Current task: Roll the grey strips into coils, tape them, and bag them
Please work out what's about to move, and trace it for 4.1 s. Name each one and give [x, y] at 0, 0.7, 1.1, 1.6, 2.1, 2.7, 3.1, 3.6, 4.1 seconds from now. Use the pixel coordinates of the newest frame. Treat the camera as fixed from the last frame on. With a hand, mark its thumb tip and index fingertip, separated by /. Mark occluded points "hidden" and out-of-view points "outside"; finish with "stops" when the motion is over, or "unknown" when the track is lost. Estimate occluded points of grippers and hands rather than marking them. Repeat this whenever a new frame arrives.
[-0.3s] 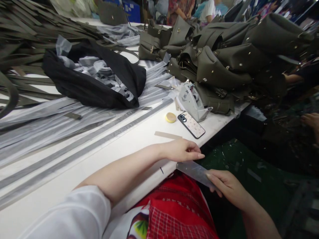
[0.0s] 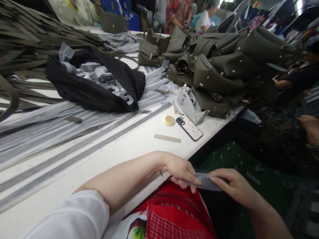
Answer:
grey strip in translucent sleeve: [204, 181] [207, 167] [197, 175] [197, 176] [193, 156] [206, 149] [203, 158] [214, 159] [205, 141]
left hand: [205, 188]/[192, 195] [209, 182]/[201, 192] [196, 186]/[190, 193] [198, 185]/[191, 192] [201, 150]/[193, 166] [220, 148]/[228, 145] [208, 138]/[214, 133] [221, 148]/[216, 172] [210, 149]/[198, 138]
right hand: [211, 182]/[208, 184] [210, 169]/[201, 150] [186, 126]/[186, 120] [179, 123]/[180, 115] [201, 167]/[196, 149] [200, 167]/[191, 164] [204, 177]/[197, 178] [211, 163]/[208, 150] unknown

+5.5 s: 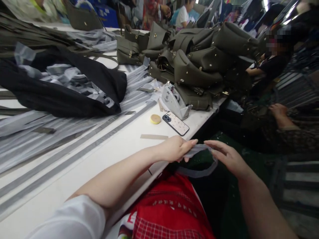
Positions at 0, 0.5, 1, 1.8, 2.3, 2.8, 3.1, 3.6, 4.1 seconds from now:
grey strip in translucent sleeve: [198, 150] [188, 143] [170, 119] [194, 136] [174, 129] [151, 111] [181, 130] [184, 145] [194, 142]
left hand: [198, 141]/[187, 161] [184, 123]/[183, 147] [158, 102]/[167, 118] [190, 130]/[181, 150] [167, 112]/[171, 132] [135, 91]/[150, 94] [190, 141]/[180, 139] [184, 128]/[184, 153] [189, 133]/[193, 139]
right hand: [211, 150]/[207, 144] [196, 152]/[190, 146] [188, 146]/[185, 141] [207, 147]/[203, 145] [197, 149]/[191, 156] [180, 161]/[173, 165] [205, 148]/[200, 154] [205, 148]/[199, 158] [194, 148]/[189, 147]

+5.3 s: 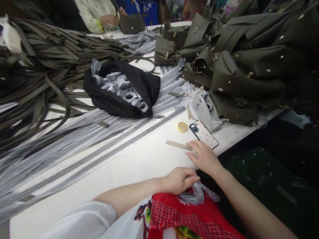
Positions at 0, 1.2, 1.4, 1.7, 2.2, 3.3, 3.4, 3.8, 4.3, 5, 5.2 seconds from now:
grey strip in translucent sleeve: [194, 195] [189, 172] [190, 187] [201, 195] [210, 206] [207, 200] [205, 198] [197, 191] [204, 200] [204, 206] [198, 189]
tan and white paper band: [178, 145] [189, 173] [196, 179] [208, 189] [213, 189] [210, 186] [207, 187] [205, 185] [209, 195] [209, 203] [207, 186]
left hand: [199, 180]/[195, 186] [191, 159]/[190, 163] [199, 169]/[198, 173] [210, 176]/[205, 185] [221, 195]/[211, 202] [213, 195]/[209, 183] [210, 193]/[206, 185] [204, 179]/[207, 182] [210, 194]/[211, 192] [207, 202]/[209, 205] [205, 182]/[209, 187]
right hand: [190, 152]/[188, 147] [195, 174]/[199, 180] [197, 179]/[199, 181] [210, 189]/[212, 192] [211, 179]/[209, 189] [208, 188]/[212, 191] [210, 187]/[210, 192] [211, 194]/[203, 181] [216, 191]/[211, 192] [214, 194]/[213, 199] [214, 195]/[207, 186]

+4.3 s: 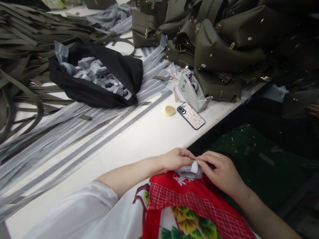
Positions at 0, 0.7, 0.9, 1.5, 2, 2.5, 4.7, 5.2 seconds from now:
grey strip in translucent sleeve: [190, 171] [191, 176] [186, 163] [189, 154] [196, 148] [197, 140] [173, 131] [64, 51]
tan and white paper band: [194, 167] [195, 173] [193, 159] [197, 148] [192, 151] [192, 145] [173, 129] [73, 53]
left hand: [195, 165]/[197, 163] [193, 172]/[195, 174] [191, 156]/[195, 160] [199, 143]/[196, 146] [198, 149]/[189, 146] [197, 140]/[189, 140] [178, 135]/[175, 130] [84, 67]/[83, 60]
right hand: [200, 161]/[196, 164] [199, 164]/[199, 169] [198, 165]/[193, 159] [205, 155]/[196, 147] [208, 91]/[203, 98] [211, 104]/[209, 108] [177, 132]/[174, 139] unknown

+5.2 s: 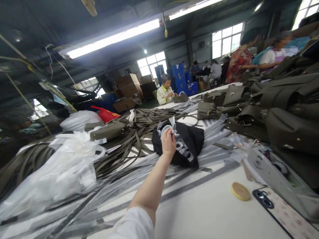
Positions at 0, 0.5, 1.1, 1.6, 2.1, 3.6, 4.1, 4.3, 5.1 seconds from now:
grey strip in translucent sleeve: [172, 191] [172, 191] [195, 185] outside outside hidden outside outside outside
left hand: [174, 138]/[173, 134] [195, 162]/[190, 159] [189, 189]/[191, 185] [235, 194]/[238, 202] [246, 168]/[254, 181] unknown

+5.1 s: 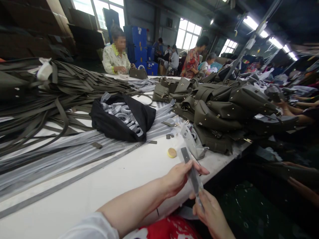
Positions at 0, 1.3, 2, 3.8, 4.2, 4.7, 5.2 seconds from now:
grey strip in translucent sleeve: [193, 176] [208, 196] [216, 191] [195, 154] [200, 173] [180, 138] [176, 125]
left hand: [193, 160]/[200, 171] [197, 188]/[186, 200] [209, 192]/[197, 206] [200, 158]/[194, 156] [198, 155]/[192, 179] [174, 125]/[176, 138] [168, 112]/[171, 119]
right hand: [200, 189]/[193, 199] [218, 220]/[211, 202] [228, 191]/[226, 185] [225, 210]/[216, 214] [217, 196]/[207, 183] [216, 187]/[208, 186] [221, 171]/[216, 178]

